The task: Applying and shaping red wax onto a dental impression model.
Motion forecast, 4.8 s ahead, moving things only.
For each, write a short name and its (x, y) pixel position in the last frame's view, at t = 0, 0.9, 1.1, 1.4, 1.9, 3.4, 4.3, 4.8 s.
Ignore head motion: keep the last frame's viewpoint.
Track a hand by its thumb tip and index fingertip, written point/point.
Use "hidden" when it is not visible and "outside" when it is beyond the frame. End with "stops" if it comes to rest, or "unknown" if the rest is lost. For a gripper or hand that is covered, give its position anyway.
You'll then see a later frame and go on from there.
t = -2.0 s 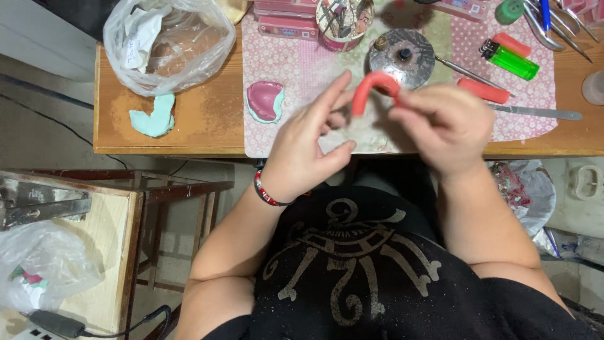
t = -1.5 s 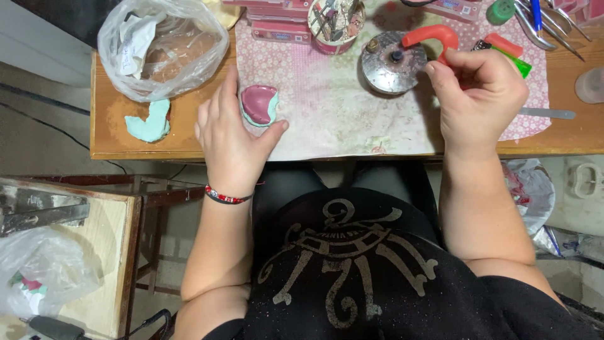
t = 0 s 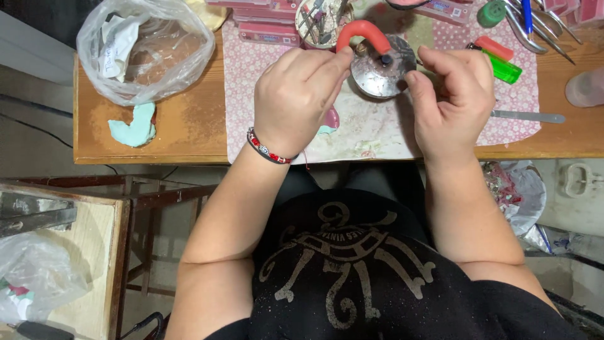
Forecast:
U-shaped red wax rim: (362, 32) (385, 59) (353, 87) (319, 105) (323, 99) (327, 109) stops
left hand: (345, 60)/(348, 57) (337, 94)/(343, 83) (265, 96)/(266, 84) (324, 139)/(306, 90) (315, 132)/(309, 89) (332, 142)/(326, 88) stops
right hand: (410, 68)/(423, 52) (402, 76)/(407, 78) (373, 109)/(378, 107) (333, 125)/(337, 118) (330, 120)/(334, 112) (332, 120)/(338, 103) (330, 105)/(342, 109) (329, 108)/(349, 116)

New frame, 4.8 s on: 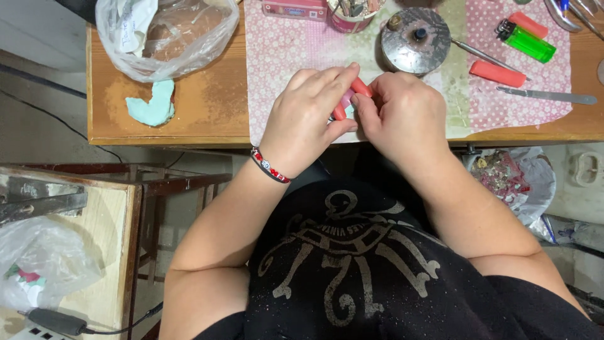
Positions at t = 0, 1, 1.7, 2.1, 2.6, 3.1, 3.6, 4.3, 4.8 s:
U-shaped red wax rim: (351, 93) (338, 105) (339, 103) (337, 104) stops
mint dental model with pink baseplate: (347, 104) (342, 103) stops
left hand: (353, 128)/(356, 67) (343, 126)/(331, 87) (342, 116)/(335, 98) (339, 117)/(333, 93) (340, 119)/(327, 99) (338, 120)/(329, 98) (338, 117)/(330, 101) (336, 118)/(326, 101) (342, 132)/(323, 65)
right hand: (356, 91)/(375, 100) (364, 106)/(352, 88) (346, 115)/(349, 106) (344, 124)/(337, 95) (333, 116)/(334, 108) (339, 118)/(333, 103) (346, 115)/(344, 105) (352, 110)/(350, 103) (360, 113)/(352, 78)

